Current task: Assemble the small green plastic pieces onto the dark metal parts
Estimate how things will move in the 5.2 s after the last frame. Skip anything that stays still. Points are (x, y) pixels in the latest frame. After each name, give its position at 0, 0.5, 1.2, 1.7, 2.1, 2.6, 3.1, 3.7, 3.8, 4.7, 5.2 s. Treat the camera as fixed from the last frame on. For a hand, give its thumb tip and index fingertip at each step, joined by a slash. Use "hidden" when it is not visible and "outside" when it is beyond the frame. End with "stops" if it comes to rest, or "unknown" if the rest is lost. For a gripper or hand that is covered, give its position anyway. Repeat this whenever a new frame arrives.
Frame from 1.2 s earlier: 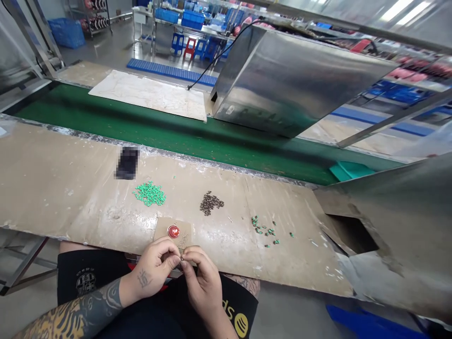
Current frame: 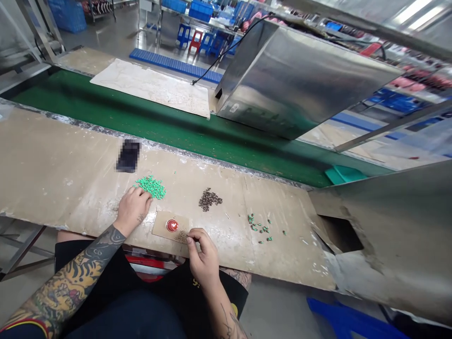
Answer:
small dark metal part: (186, 236) (179, 230) (177, 229) (183, 232) (187, 235) (183, 250) (183, 253) (182, 257) (182, 258) (209, 248) hidden
small green plastic piece: hidden hidden (154, 198) (151, 196) (162, 221) (178, 247) (179, 251) (179, 257) (180, 258) (206, 247) hidden
left hand: (152, 200)/(151, 201) (150, 199)/(152, 200) (151, 198)/(153, 199) (150, 197)/(151, 198) (163, 221)/(161, 220) (183, 248)/(178, 249) (183, 251)/(178, 251) (183, 257)/(178, 257) (184, 260)/(176, 260) (195, 247)/(195, 245) (144, 203)/(141, 203)
right hand: (191, 238)/(187, 240) (184, 230)/(178, 232) (182, 230)/(175, 230) (188, 231)/(183, 233) (191, 235)/(188, 238) (186, 249)/(182, 253) (185, 249)/(181, 254) (185, 255)/(182, 260) (184, 257)/(182, 262) (212, 248)/(209, 249) (229, 214)/(224, 212)

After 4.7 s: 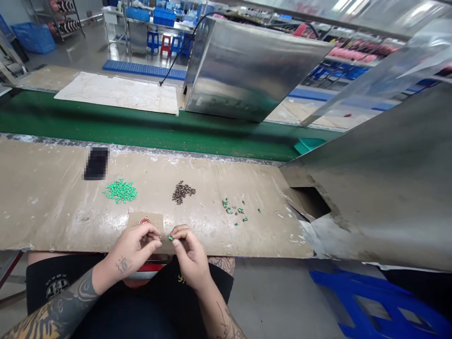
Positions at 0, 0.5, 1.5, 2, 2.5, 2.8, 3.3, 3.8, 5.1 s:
small dark metal part: hidden hidden (154, 250) (150, 242) (152, 253) (149, 260) (138, 263) (124, 252) (150, 232)
left hand: (158, 240)/(159, 239) (112, 209)/(111, 210) (140, 247)/(142, 250) (148, 243)/(146, 249) (153, 251)/(149, 258) (151, 257)/(146, 263) (138, 258)/(134, 265) (120, 251)/(123, 257) (117, 200)/(120, 204)
right hand: (176, 238)/(173, 240) (199, 204)/(195, 202) (156, 247)/(155, 249) (150, 242)/(150, 245) (154, 254)/(149, 258) (150, 261)/(147, 264) (140, 260)/(138, 266) (124, 252)/(126, 249) (154, 230)/(150, 234)

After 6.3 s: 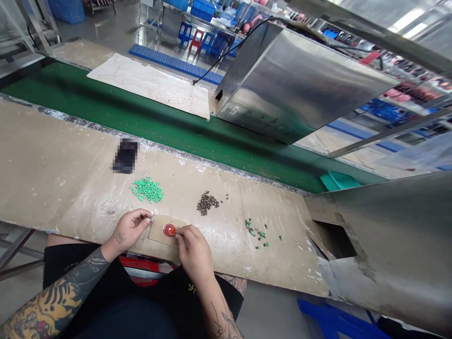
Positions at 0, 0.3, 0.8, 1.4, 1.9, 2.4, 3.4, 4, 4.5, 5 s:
small dark metal part: (175, 234) (175, 235) (176, 234) (176, 234) (175, 234) (177, 236) (174, 236) (177, 237) (182, 242) (181, 261)
small green plastic piece: (151, 218) (152, 219) (153, 218) (152, 219) (151, 219) (155, 225) (152, 224) (153, 224) (155, 228) (178, 260)
left hand: (152, 219)/(152, 218) (153, 220)/(152, 218) (153, 219)/(152, 218) (152, 219)/(151, 218) (151, 219)/(151, 218) (154, 224)/(154, 225) (152, 223)/(152, 224) (151, 223)/(152, 224) (155, 226)/(154, 227) (175, 257)/(176, 261)
right hand: (180, 234)/(173, 235) (180, 234)/(173, 235) (180, 234)/(176, 236) (181, 234)/(174, 236) (181, 234)/(174, 236) (182, 237)/(177, 238) (178, 236)/(173, 236) (184, 236)/(177, 237) (188, 242)/(182, 244) (184, 263)/(182, 265)

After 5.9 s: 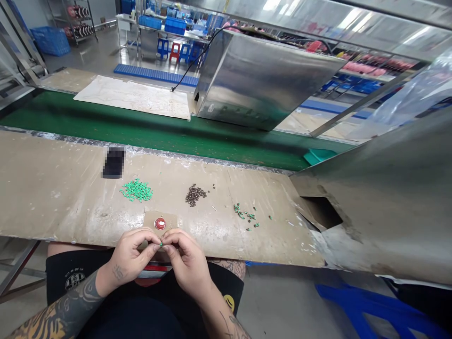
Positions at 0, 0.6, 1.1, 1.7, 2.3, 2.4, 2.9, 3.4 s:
small dark metal part: (163, 245) (161, 250) (160, 252) (237, 219) hidden hidden hidden hidden
small green plastic piece: (161, 245) (158, 250) (158, 252) (235, 217) hidden hidden hidden hidden
left hand: (158, 244)/(160, 248) (153, 250)/(152, 255) (151, 251)/(146, 257) (131, 224)/(130, 218) (129, 215)/(127, 213) (130, 214)/(128, 212) (131, 215)/(130, 214) (128, 214)/(128, 212)
right hand: (167, 244)/(162, 248) (168, 249)/(159, 254) (168, 254)/(156, 257) (235, 223)/(230, 218) (208, 183)/(207, 177) (201, 184)/(199, 177) (197, 190)/(192, 183) (203, 192)/(196, 187)

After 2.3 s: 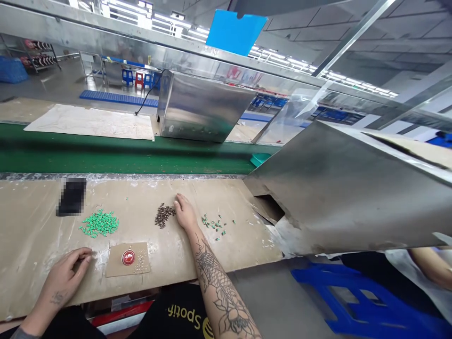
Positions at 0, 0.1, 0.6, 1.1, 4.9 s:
left hand: (91, 256)/(90, 254) (92, 255)/(91, 253) (94, 256)/(94, 254) (91, 255)/(93, 251) (80, 269)/(85, 264)
right hand: (175, 201)/(174, 195) (169, 203)/(167, 196) (164, 211)/(160, 204) (171, 212)/(165, 207) (165, 233)/(167, 232)

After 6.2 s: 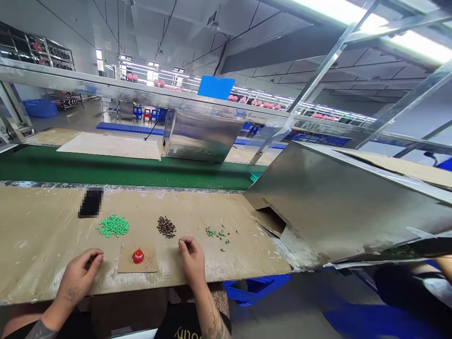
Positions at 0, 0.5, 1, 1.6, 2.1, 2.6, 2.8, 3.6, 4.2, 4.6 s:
small dark metal part: (181, 241) (146, 285) (134, 292) (134, 290) (135, 293) (135, 291) (139, 289) (148, 263) (145, 258) (147, 257)
left hand: (103, 256)/(103, 256) (145, 283)/(146, 288) (134, 290)/(131, 299) (130, 287)/(132, 295) (131, 291)/(133, 299) (130, 292)/(132, 298) (131, 283)/(134, 288) (111, 241)/(111, 239) (110, 243)/(107, 241) (108, 244)/(108, 245)
right hand: (180, 240)/(180, 242) (147, 287)/(147, 288) (137, 294)/(132, 294) (136, 293)/(136, 294) (135, 292)/(136, 296) (136, 292)/(136, 294) (144, 289)/(142, 290) (151, 261)/(148, 262) (149, 256)/(146, 258) (150, 256)/(148, 258)

